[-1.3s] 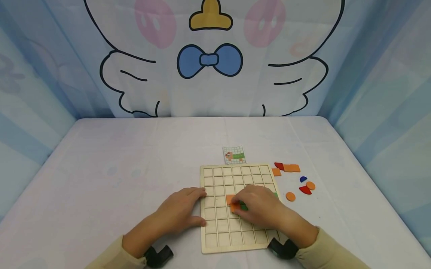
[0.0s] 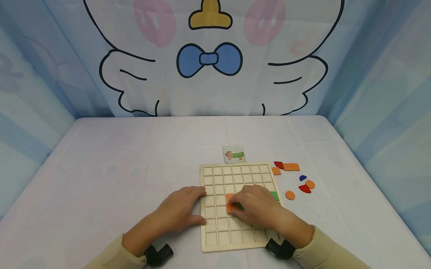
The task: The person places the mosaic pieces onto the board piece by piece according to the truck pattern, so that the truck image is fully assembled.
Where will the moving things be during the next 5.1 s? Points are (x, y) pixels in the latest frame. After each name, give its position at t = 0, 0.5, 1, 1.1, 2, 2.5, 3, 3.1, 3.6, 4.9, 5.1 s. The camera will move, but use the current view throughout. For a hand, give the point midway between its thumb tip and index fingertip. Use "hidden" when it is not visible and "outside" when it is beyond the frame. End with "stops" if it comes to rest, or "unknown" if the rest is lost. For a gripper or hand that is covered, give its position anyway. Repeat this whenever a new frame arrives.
right hand: (231, 206) (231, 206) (232, 209) (232, 209) (240, 196) (266, 173) (277, 172) stops

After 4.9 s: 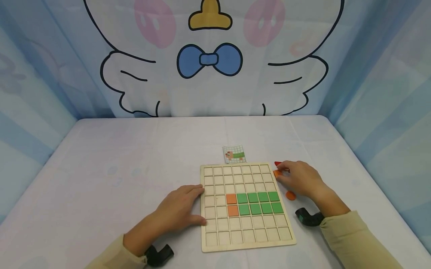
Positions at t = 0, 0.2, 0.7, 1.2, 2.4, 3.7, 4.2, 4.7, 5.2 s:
orange square tile: (278, 173) (278, 173) (279, 174) (280, 173) (252, 181) (230, 189) stops
right hand: (276, 172) (276, 172) (278, 172) (281, 174) (253, 179) (232, 188) (231, 187) (230, 188) (231, 185)

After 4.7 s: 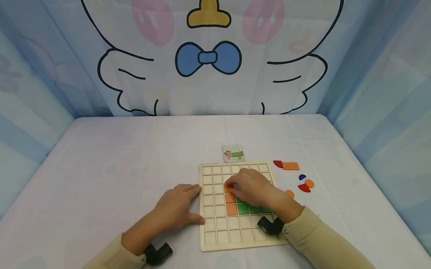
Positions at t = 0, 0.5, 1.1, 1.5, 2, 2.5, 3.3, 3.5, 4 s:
right hand: (229, 188) (230, 184) (258, 170) (273, 164) (279, 164) (279, 166) (279, 170) stops

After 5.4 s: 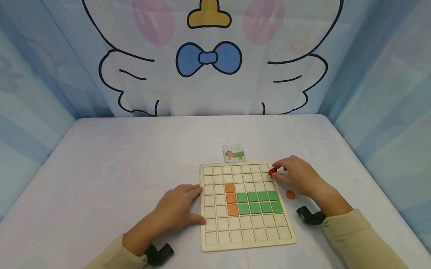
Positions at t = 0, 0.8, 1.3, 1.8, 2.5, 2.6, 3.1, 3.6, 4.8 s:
red quarter-circle tile: (273, 172) (244, 182) (230, 185) (222, 189) stops
right hand: (273, 172) (245, 181) (230, 185) (222, 188) (220, 189) (220, 190) (221, 188) (245, 179) (298, 184)

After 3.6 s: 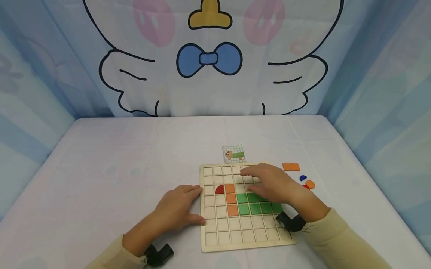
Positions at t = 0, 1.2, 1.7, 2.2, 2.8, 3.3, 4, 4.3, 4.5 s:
red quarter-circle tile: (306, 187) (306, 187) (305, 189) (302, 191) (299, 191) (298, 188) stops
right hand: (245, 180) (298, 185) (304, 190) (303, 191) (300, 193) (297, 189) stops

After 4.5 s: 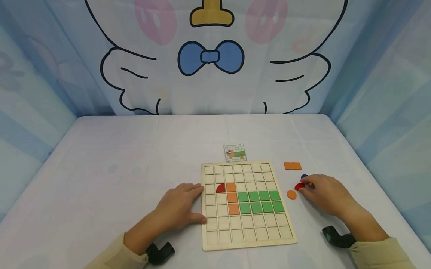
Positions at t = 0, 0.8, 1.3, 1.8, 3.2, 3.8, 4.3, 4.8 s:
red quarter-circle tile: (300, 186) (269, 181) (247, 185) (231, 190) (211, 199) stops
right hand: (301, 187) (271, 182) (248, 184) (232, 190) (212, 199) (211, 200) (211, 200) (216, 197)

